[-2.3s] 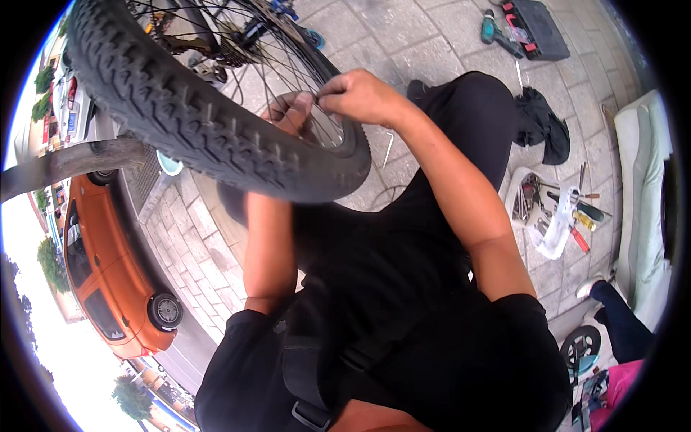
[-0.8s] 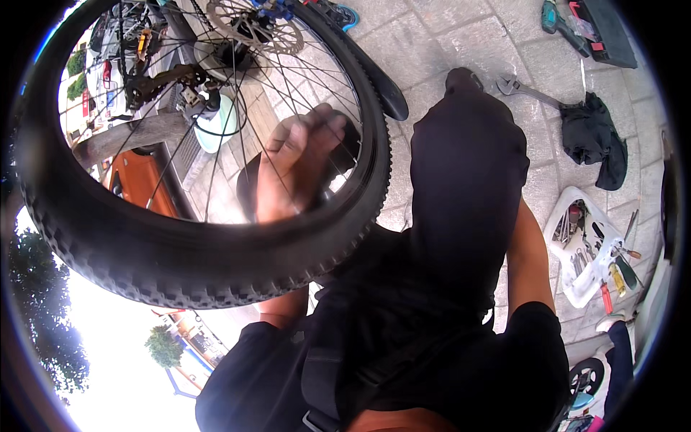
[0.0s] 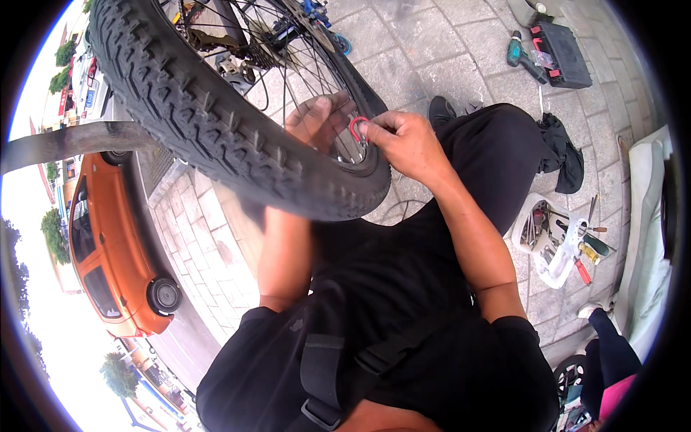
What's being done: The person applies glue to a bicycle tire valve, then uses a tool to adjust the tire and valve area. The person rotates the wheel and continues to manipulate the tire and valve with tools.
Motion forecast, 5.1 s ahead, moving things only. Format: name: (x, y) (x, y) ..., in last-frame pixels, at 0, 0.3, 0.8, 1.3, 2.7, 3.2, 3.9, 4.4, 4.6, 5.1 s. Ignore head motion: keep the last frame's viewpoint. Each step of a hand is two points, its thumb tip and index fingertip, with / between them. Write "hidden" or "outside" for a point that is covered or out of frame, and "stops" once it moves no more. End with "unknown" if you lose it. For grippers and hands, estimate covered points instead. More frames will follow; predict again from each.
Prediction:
bicycle rear wheel with knobby black tire: (240, 81) (240, 86) (240, 84) (240, 76) (240, 77) (235, 82) (239, 77) (241, 79) (243, 72) (261, 69)
small red spoke wrench: (358, 130) (358, 132) (356, 135) (353, 140) (367, 101) (357, 132) (347, 139) (361, 153) (354, 146) (336, 151)
left hand: (320, 97)/(338, 101) (322, 100)/(335, 102) (321, 103)/(333, 102) (342, 138)/(346, 132) (322, 114)/(332, 113) (335, 111)/(343, 113) (340, 133)/(347, 133) (355, 128)/(348, 139) (338, 129)/(345, 135) (316, 130)/(329, 132)
right hand: (365, 127)/(373, 130) (360, 134)/(369, 138) (354, 146)/(368, 141) (360, 151)/(364, 137) (367, 112)/(369, 107) (358, 139)/(362, 141) (352, 154)/(367, 149) (363, 150)/(362, 155) (360, 153)/(357, 156) (354, 150)/(353, 153)

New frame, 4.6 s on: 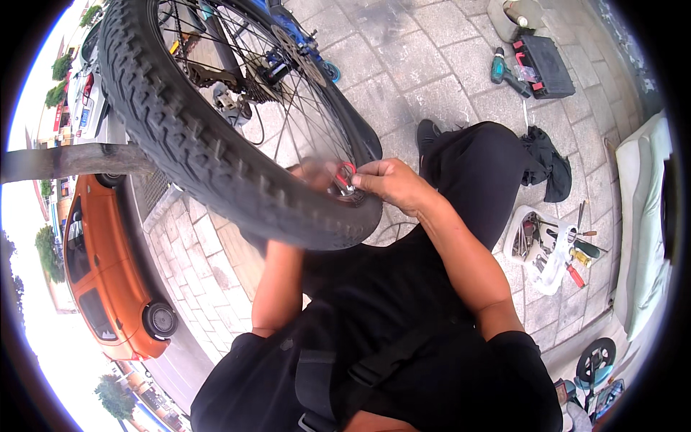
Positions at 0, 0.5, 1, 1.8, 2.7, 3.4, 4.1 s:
bicycle rear wheel with knobby black tire: (240, 108) (246, 105) (245, 98) (254, 94) (256, 102) (275, 85) (311, 58)
small red spoke wrench: (347, 176) (330, 182) (421, 165) (524, 149) hidden hidden hidden
left hand: (331, 161)/(338, 166) (310, 162)/(322, 163) (324, 153)/(322, 164) (325, 148)/(330, 142) (326, 151)/(323, 136) (319, 151)/(337, 147) (325, 139)/(341, 143)
right hand: (353, 182)/(349, 185) (347, 181)/(346, 183) (338, 180)/(339, 188) (523, 155)/(523, 160) (332, 150)/(339, 150) (328, 146)/(330, 159) (341, 132)/(342, 146)

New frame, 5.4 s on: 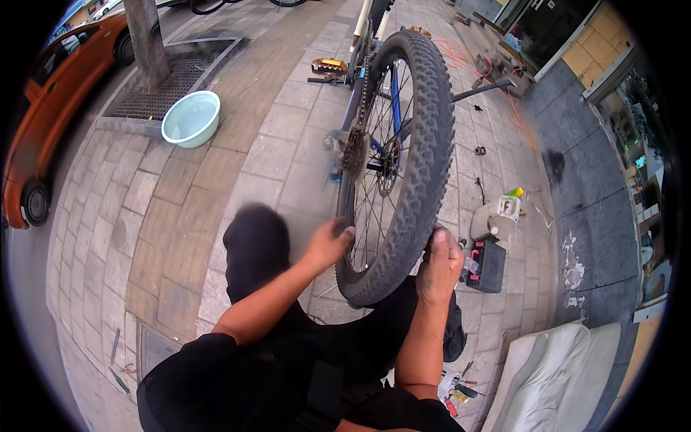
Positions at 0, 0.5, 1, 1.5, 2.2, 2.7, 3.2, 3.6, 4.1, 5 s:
bicycle rear wheel with knobby black tire: (394, 167) (389, 174) (334, 163) (320, 171) (322, 151) stops
silver L-shaped hex key: (333, 288) (333, 288) (333, 288) (333, 288) (333, 288) (333, 288) hidden hidden hidden (307, 93)
left hand: (351, 230)/(344, 220) (331, 230)/(335, 219) (305, 208)/(317, 210) (297, 238)/(302, 244) (307, 299)/(304, 290) (306, 308)/(303, 299) (294, 314)/(291, 307) (283, 311)/(278, 307) (287, 294)/(282, 293) (301, 101)/(300, 100)
right hand: (429, 236)/(423, 224) (359, 307)/(376, 289) (416, 346)/(414, 346) (369, 347)/(364, 348) (431, 336)/(428, 341) (362, 274)/(361, 271) (324, 299)/(324, 298) (324, 301)/(324, 300) (288, 300)/(285, 294) (405, 300)/(441, 274)

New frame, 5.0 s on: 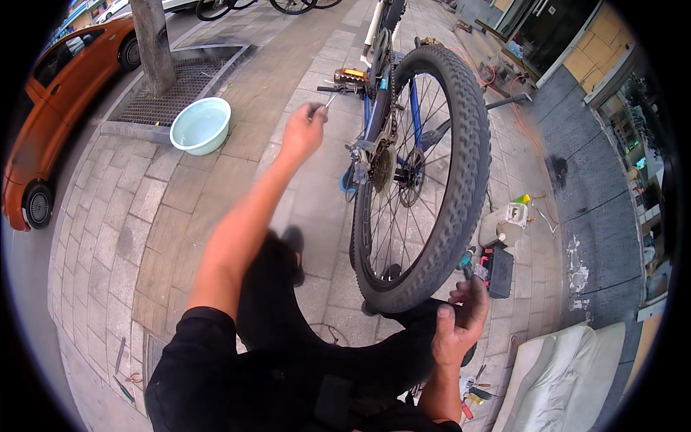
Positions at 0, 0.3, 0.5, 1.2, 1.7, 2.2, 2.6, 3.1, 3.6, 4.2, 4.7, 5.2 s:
silver L-shaped hex key: (327, 104) (360, 74) (356, 78) hidden hidden hidden hidden hidden hidden hidden hidden hidden
left hand: (324, 111)/(321, 111) (352, 76)/(348, 73) (347, 83)/(345, 79) (356, 88)/(352, 85) (379, 85)/(375, 84) (378, 84)/(370, 83) stops
right hand: (439, 309)/(469, 282) (390, 311)/(423, 281) (371, 322)/(393, 298) (385, 322)/(426, 298) (368, 328)/(390, 304) (384, 321)/(411, 298) (383, 322)/(411, 296) (388, 319)/(419, 290) (386, 322)/(412, 296) (373, 331)/(398, 304) (380, 327)/(420, 293) (369, 321)/(384, 304)

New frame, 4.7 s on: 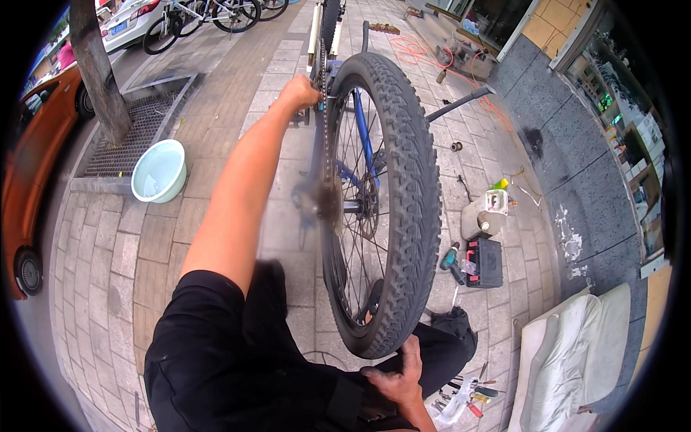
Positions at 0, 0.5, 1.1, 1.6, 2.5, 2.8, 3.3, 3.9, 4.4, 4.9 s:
bicycle rear wheel with knobby black tire: (381, 205) (383, 207) (381, 206) (382, 205) (384, 204) (383, 204) (385, 204) (386, 205) (385, 205) (356, 207)
right hand: (357, 368)/(393, 332) (352, 355)/(364, 336) (357, 365)/(376, 338) (347, 356)/(359, 336) (354, 372)/(387, 335) (353, 372)/(391, 334) (355, 358)/(365, 341) (360, 356)/(366, 343) (374, 349)/(376, 341) (365, 369)/(390, 331)

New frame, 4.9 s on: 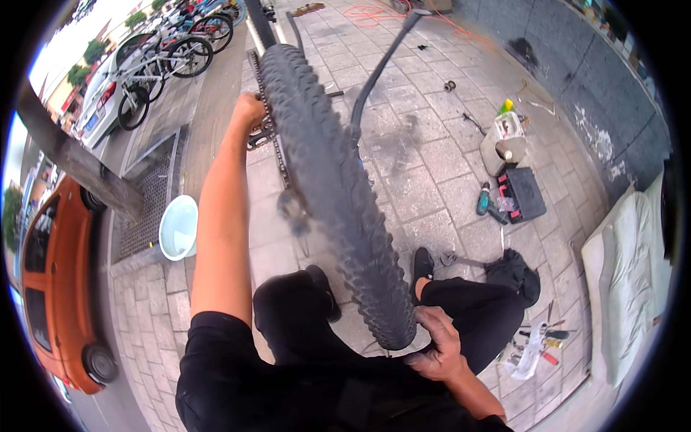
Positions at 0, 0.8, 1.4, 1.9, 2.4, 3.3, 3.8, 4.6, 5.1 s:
bicycle rear wheel with knobby black tire: (335, 200) (300, 213) (379, 179) stops
left hand: (274, 103)/(262, 108) (248, 108)/(240, 109) (280, 103)/(267, 109) stops
right hand: (398, 359)/(414, 314) (399, 331)/(403, 316) (416, 325)/(420, 313) (419, 326)/(419, 311) (419, 325)/(420, 310) (413, 336)/(413, 320) (418, 326)/(421, 318) (417, 327)/(420, 320) (429, 321)/(426, 315)

